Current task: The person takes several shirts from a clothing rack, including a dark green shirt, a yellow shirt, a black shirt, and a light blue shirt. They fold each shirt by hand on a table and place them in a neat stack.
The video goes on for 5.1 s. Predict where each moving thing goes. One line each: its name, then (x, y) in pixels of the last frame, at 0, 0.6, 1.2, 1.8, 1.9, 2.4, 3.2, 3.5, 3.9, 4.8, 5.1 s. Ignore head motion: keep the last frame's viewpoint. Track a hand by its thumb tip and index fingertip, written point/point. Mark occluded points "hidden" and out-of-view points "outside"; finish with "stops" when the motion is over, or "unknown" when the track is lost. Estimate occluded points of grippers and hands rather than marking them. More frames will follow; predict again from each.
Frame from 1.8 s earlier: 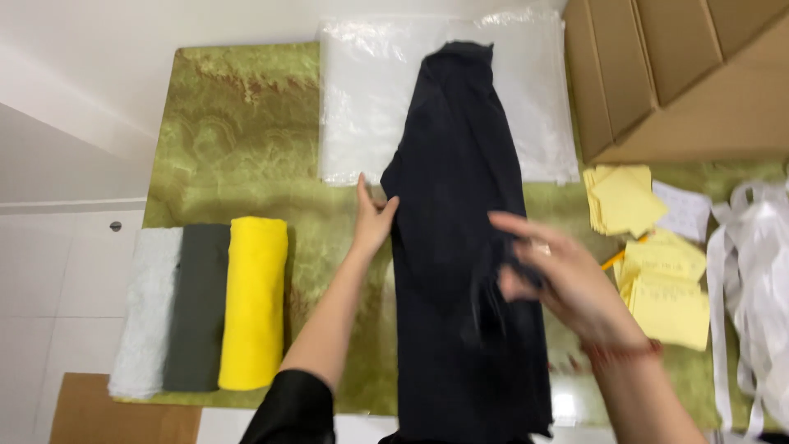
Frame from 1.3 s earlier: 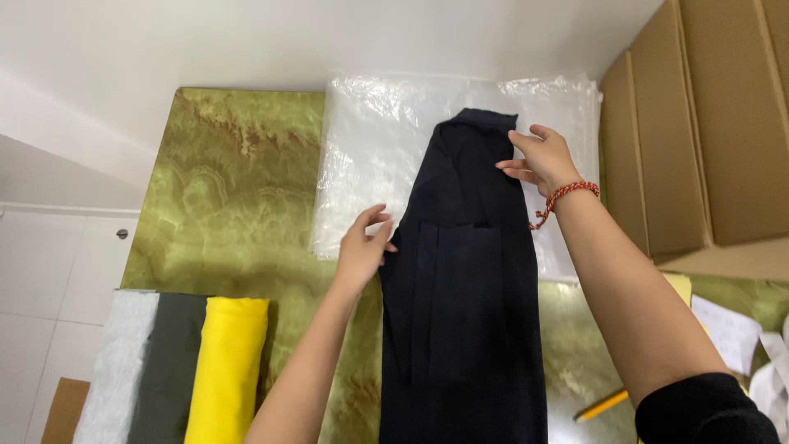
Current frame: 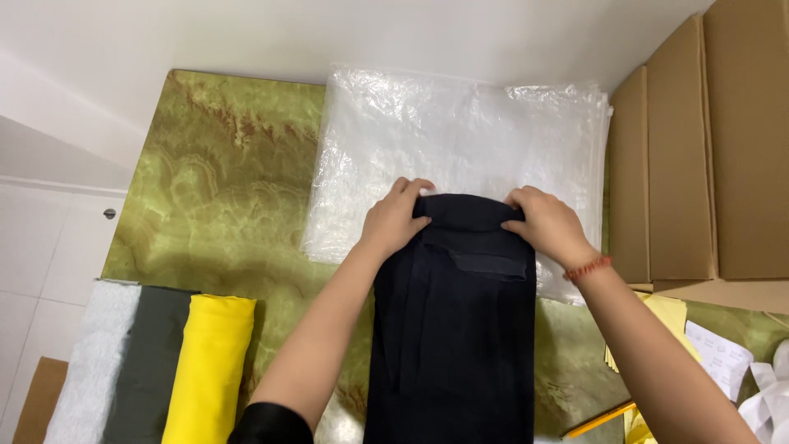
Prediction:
black shirt: (456, 327) (451, 364) (452, 428) outside outside outside outside outside outside outside (86, 407)
left hand: (427, 224)/(430, 190) (424, 269)/(423, 220) (423, 324)/(408, 296) (405, 425)/(413, 408) outside/(397, 437) (400, 416)/(389, 371) (399, 441)/(417, 388) outside/(419, 420) outside/(437, 382) outside (86, 413)/(89, 377)
right hand: (507, 233)/(509, 210) (490, 276)/(495, 237) (501, 328)/(515, 283) (521, 430)/(514, 412) outside (475, 416)/(478, 373) (477, 443)/(485, 378) outside/(489, 426) outside (60, 415)/(66, 409) outside/(171, 384)

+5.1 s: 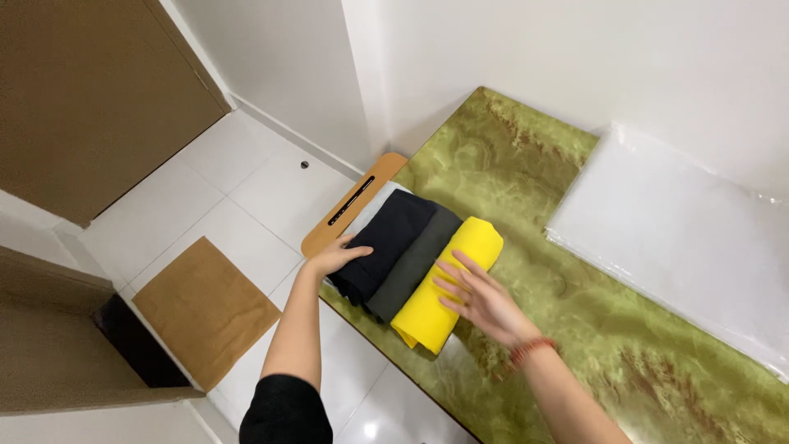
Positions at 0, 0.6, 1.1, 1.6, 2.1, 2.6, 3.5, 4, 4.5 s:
left hand: (374, 248)/(356, 235) (490, 241)/(490, 205) outside unknown
right hand: (465, 270)/(459, 252) outside/(719, 435) unknown

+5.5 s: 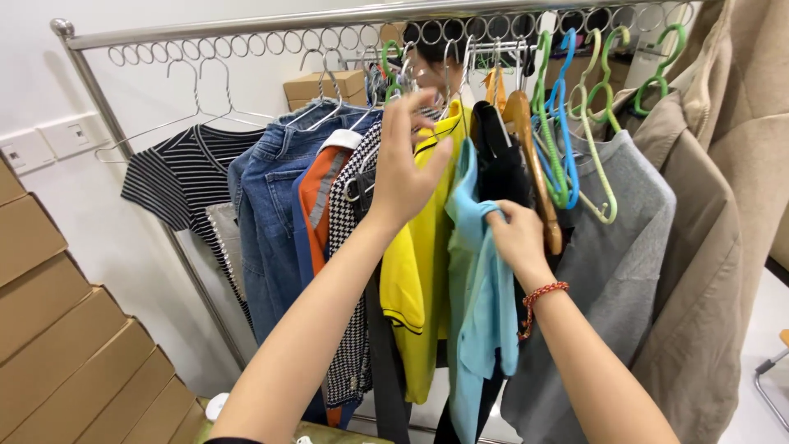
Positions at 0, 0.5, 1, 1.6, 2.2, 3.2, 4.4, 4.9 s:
light blue polo shirt: (481, 290) (508, 309) (557, 333) outside hidden hidden hidden hidden
left hand: (446, 140)/(437, 99) (491, 172)/(491, 135) (475, 258)/(485, 236) outside outside outside outside outside
right hand: (487, 212)/(482, 209) (530, 237)/(525, 233) (614, 222)/(608, 220) (616, 297)/(606, 294) outside outside outside outside

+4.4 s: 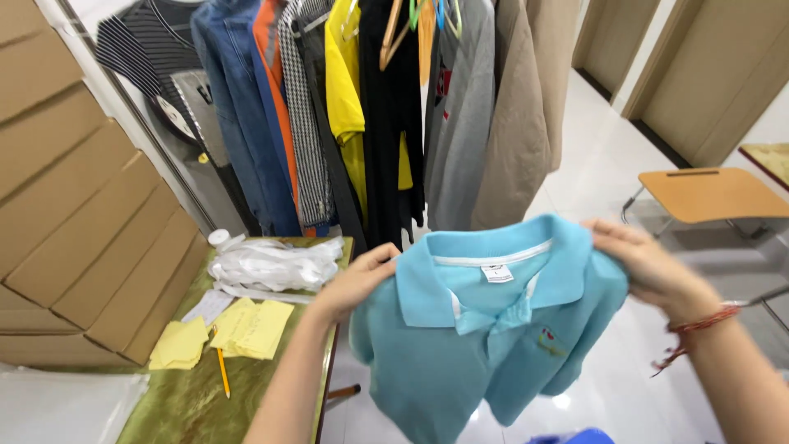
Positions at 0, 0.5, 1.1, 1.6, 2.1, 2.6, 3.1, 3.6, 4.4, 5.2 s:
light blue polo shirt: (487, 327) (470, 297) (454, 313) (460, 318) (447, 296) (451, 271) (439, 229) (415, 182) (422, 193) (419, 217)
left hand: (404, 259)/(396, 273) (465, 239)/(465, 251) (437, 244)/(435, 231) (451, 244)/(456, 238) (429, 229)/(427, 217) (403, 243)/(398, 245) (397, 254)/(386, 248) (402, 214)/(387, 205) (411, 240)/(399, 241) (375, 298)/(369, 306)
right hand: (583, 239)/(572, 242) (486, 246)/(489, 254) (448, 259)/(428, 235) (471, 252)/(475, 239) (446, 232)/(454, 219) (447, 193)/(454, 180) (426, 135)/(427, 125) (410, 129)/(409, 118) (409, 130)/(411, 118) (406, 143)/(407, 130)

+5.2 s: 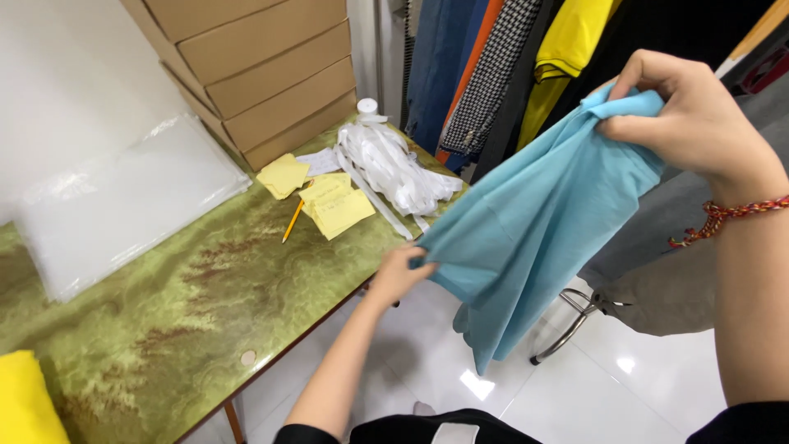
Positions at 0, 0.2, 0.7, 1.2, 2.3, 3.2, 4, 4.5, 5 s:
light blue polo shirt: (542, 228) (504, 238) (406, 257) (221, 321) (154, 233) (135, 214) (187, 227) (163, 242) (185, 258)
left hand: (436, 265)/(426, 266) (373, 270)/(369, 273) (255, 329)/(250, 344) outside (17, 268)/outside (137, 234)/(141, 214) (135, 194)/(132, 197) (122, 233)/(130, 224) (131, 221)/(125, 213)
right hand: (602, 129)/(618, 111) (577, 152)/(586, 138) (455, 187)/(461, 175) (248, 198)/(248, 180) (150, 156)/(144, 149) (135, 191)/(144, 200) (168, 157)/(179, 160) (196, 190)/(181, 194) (192, 196)/(203, 184)

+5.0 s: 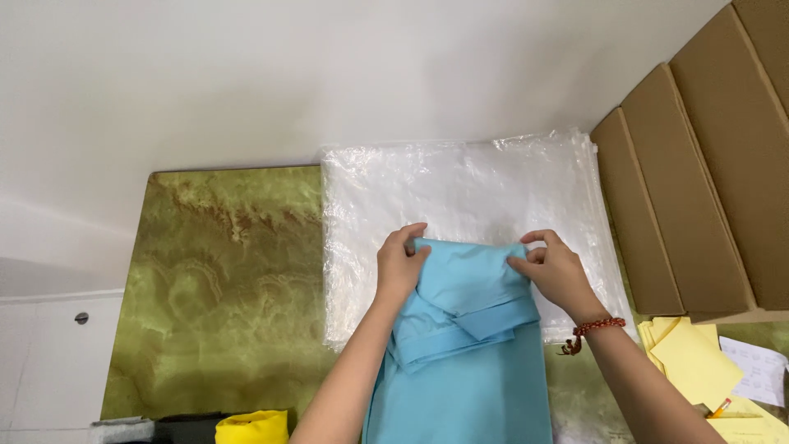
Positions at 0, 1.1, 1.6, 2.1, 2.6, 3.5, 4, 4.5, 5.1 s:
light blue polo shirt: (462, 352) (458, 396) outside outside outside outside outside outside outside
left hand: (426, 249)/(421, 228) (438, 315)/(437, 279) (436, 389)/(440, 352) (417, 386)/(425, 335) outside outside outside outside outside
right hand: (511, 260)/(528, 245) (501, 313)/(503, 269) (516, 389)/(504, 351) (505, 397)/(499, 336) outside outside outside outside outside

